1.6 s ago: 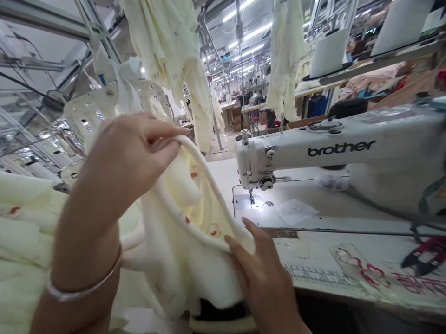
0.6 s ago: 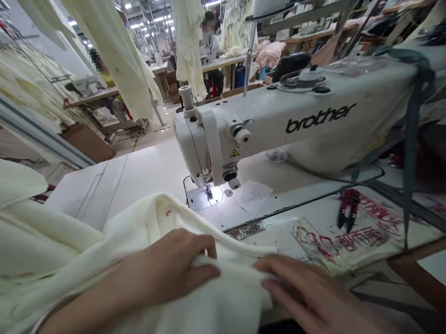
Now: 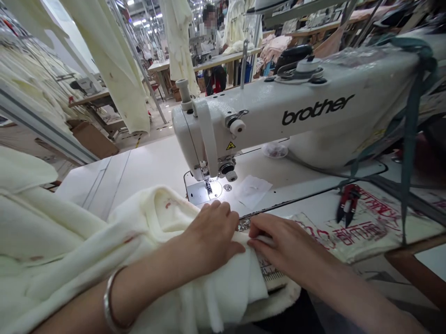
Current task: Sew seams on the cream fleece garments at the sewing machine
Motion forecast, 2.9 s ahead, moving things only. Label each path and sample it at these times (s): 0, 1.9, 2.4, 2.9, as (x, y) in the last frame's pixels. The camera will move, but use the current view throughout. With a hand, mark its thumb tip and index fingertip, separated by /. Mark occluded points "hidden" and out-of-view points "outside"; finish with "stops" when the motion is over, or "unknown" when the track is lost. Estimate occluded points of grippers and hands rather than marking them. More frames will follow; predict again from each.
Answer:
cream fleece garment: (164, 264) (161, 239) (159, 244) (153, 245)
left hand: (237, 243)/(232, 230) (203, 194)/(198, 198) (202, 192)/(194, 193) (201, 188)/(201, 190)

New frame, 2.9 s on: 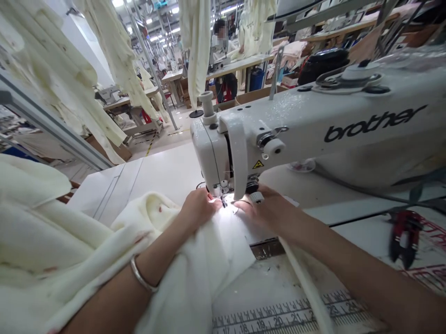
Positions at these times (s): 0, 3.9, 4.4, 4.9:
cream fleece garment: (164, 264) outside stops

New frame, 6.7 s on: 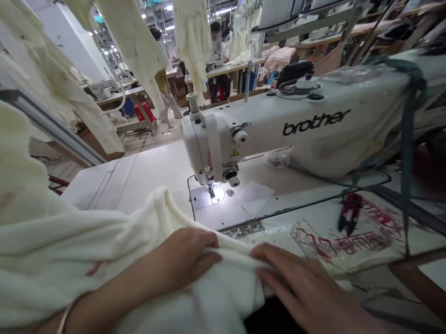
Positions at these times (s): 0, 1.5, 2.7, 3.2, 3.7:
cream fleece garment: (153, 264) (159, 255) (162, 237) (159, 237) (155, 237)
left hand: (217, 256)/(212, 260) (236, 243)/(231, 246) (204, 196)/(195, 194) unknown

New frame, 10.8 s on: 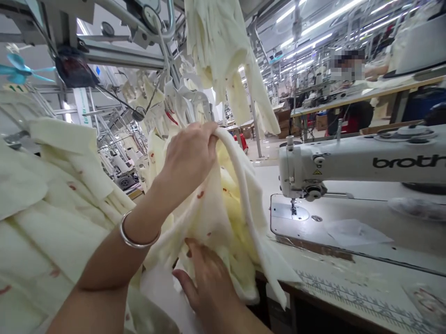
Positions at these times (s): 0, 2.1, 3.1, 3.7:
cream fleece garment: (216, 213) (251, 216) (250, 212) (248, 213)
left hand: (214, 135)/(218, 138) (299, 240)/(295, 243) (309, 241)/(303, 234) (307, 234)/(302, 238)
right hand: (178, 266)/(184, 238) (351, 278)/(337, 271) (324, 239)/(328, 239) (316, 237)/(314, 238)

